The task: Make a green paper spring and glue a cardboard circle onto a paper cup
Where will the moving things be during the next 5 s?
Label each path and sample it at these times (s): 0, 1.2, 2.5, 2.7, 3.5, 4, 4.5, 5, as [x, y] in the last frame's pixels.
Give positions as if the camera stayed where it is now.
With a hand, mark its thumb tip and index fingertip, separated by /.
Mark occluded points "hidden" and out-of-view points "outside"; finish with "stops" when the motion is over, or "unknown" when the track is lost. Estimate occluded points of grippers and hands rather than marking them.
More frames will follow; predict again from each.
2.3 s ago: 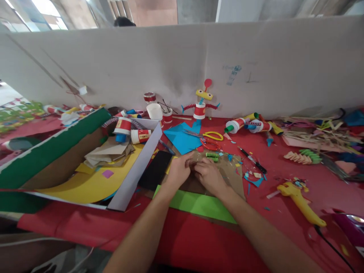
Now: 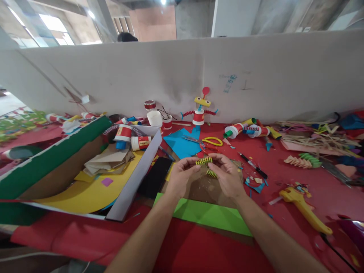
yellow and black paper spring: [204, 161] [216, 164] [213, 167] stops
left hand: [201, 167]/[199, 161] [206, 177]/[207, 168] [208, 173]/[207, 159] [207, 172]/[207, 157] [193, 166]/[194, 164] [195, 168]/[196, 166] [196, 163]/[194, 157] [193, 165]/[191, 154]
right hand: [210, 164]/[210, 156] [221, 167]/[223, 162] [216, 174]/[217, 158] [216, 174]/[217, 158] [232, 165]/[230, 160] [242, 163]/[240, 153] [217, 158]/[212, 157] [195, 155]/[190, 151]

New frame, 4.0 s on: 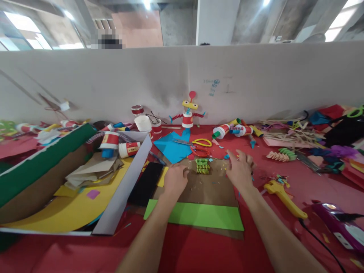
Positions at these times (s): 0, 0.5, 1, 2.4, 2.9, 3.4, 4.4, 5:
yellow paper piece: [163, 176] [163, 176] [163, 176] [163, 176] [163, 176] [163, 176] [161, 173] [203, 167]
left hand: [186, 171]/[188, 168] [187, 166]/[185, 160] [184, 168]/[181, 158] [121, 184]/[124, 187] unknown
right hand: [230, 162]/[227, 153] [207, 159]/[202, 158] [185, 158]/[181, 154] [198, 208]/[184, 200] [198, 207]/[188, 201] [195, 209]/[184, 204] [166, 172]/[162, 169] [215, 167]/[210, 162]

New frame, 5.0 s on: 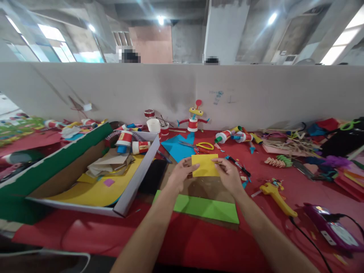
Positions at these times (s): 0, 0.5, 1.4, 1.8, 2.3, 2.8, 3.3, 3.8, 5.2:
yellow paper piece: [205, 165] [205, 166] [211, 161] [207, 164] [209, 164] [207, 164] [209, 167] [208, 167] [211, 171]
left hand: [198, 164]/[192, 159] [200, 167]/[199, 164] [208, 172]/[207, 167] [205, 166]/[204, 166] [196, 160]/[197, 157] [202, 165]/[202, 165] [203, 165]/[202, 164] [202, 164]/[199, 162] [207, 175]/[205, 174]
right hand: [215, 165]/[211, 161] [211, 176]/[208, 172] [217, 169]/[214, 168] [215, 169]/[213, 171] [215, 170]/[213, 171] [215, 169]/[214, 171] [218, 167]/[216, 168] [218, 167]/[217, 164] [221, 167]/[219, 167]

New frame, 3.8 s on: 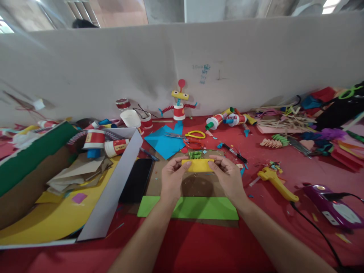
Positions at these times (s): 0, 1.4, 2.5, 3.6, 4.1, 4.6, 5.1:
yellow paper piece: [198, 165] [201, 168] [194, 162] [200, 157] [191, 171] [191, 171] [175, 159]
left hand: [191, 161]/[188, 158] [199, 173]/[196, 171] [191, 168]/[187, 167] [187, 161]/[189, 171] [198, 169]/[197, 167] [197, 168]/[196, 166] [180, 159]/[177, 159]
right hand: [210, 162]/[209, 158] [214, 161]/[211, 161] [219, 156]/[219, 156] [215, 163]/[210, 160] [198, 175]/[196, 177] [198, 174]/[197, 179] [198, 175]/[200, 182]

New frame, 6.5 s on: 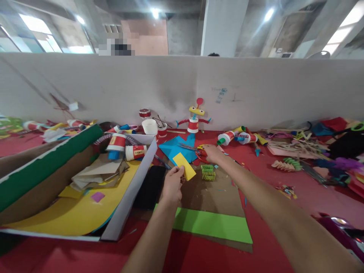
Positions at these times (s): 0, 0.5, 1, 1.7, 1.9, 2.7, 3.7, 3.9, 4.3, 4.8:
yellow paper piece: [184, 166] [182, 166] [177, 162] [178, 162] [178, 163] [188, 165] [197, 170] [197, 170] [196, 172] [201, 177]
red and yellow scissors: [197, 150] [198, 149] [217, 160] [217, 199] [217, 199] [217, 196] [218, 193] [219, 192] [218, 194] [221, 191]
left hand: [187, 165]/[184, 170] [187, 167]/[182, 169] [179, 163]/[175, 165] [179, 163]/[176, 164] [179, 164]/[176, 164] [190, 167]/[186, 168] [200, 173]/[196, 171] [199, 172]/[195, 168] [195, 167]/[192, 173] [201, 172]/[196, 176]
right hand: [206, 157]/[202, 149] [204, 152]/[196, 143] [214, 167]/[209, 158] [225, 197]/[210, 200] [226, 196]/[211, 200] [228, 193]/[211, 201] [233, 190]/[216, 200] [235, 189]/[215, 198] [234, 190]/[218, 202] [238, 188]/[220, 199]

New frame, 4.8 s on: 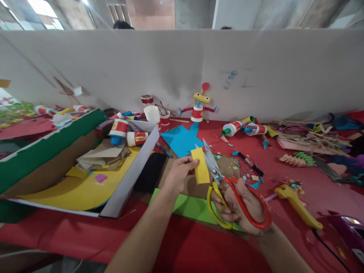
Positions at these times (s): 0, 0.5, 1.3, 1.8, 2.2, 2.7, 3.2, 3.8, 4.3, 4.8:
yellow paper piece: [200, 165] [183, 154] [189, 162] [189, 163] [202, 170] [207, 171] [201, 166] [208, 186] [206, 190] [206, 190]
yellow paper piece: hidden hidden [199, 162] [216, 186] [215, 184] [212, 186] [212, 186] [222, 185] stops
red and yellow scissors: [220, 180] [212, 145] [203, 139] stops
light green paper strip: [197, 208] [197, 208] [197, 208] [197, 208] [197, 208] [197, 208] [197, 208] [197, 208] [205, 209] [208, 201]
left hand: [200, 160]/[195, 164] [184, 151]/[180, 156] [192, 157]/[189, 158] [189, 156]/[186, 156] [198, 166]/[195, 157] [203, 167]/[198, 158] [204, 167]/[199, 163] [202, 180]/[212, 173] [201, 205]/[209, 199] [188, 193]/[192, 193]
right hand: [239, 178]/[218, 188] [211, 148]/[213, 144] [199, 153]/[197, 149] [222, 180]/[218, 179] [219, 179]/[215, 179] [218, 181]/[209, 169] [215, 180]/[210, 179] [221, 188]/[221, 184] [224, 214]/[225, 207] [237, 200]/[231, 195]

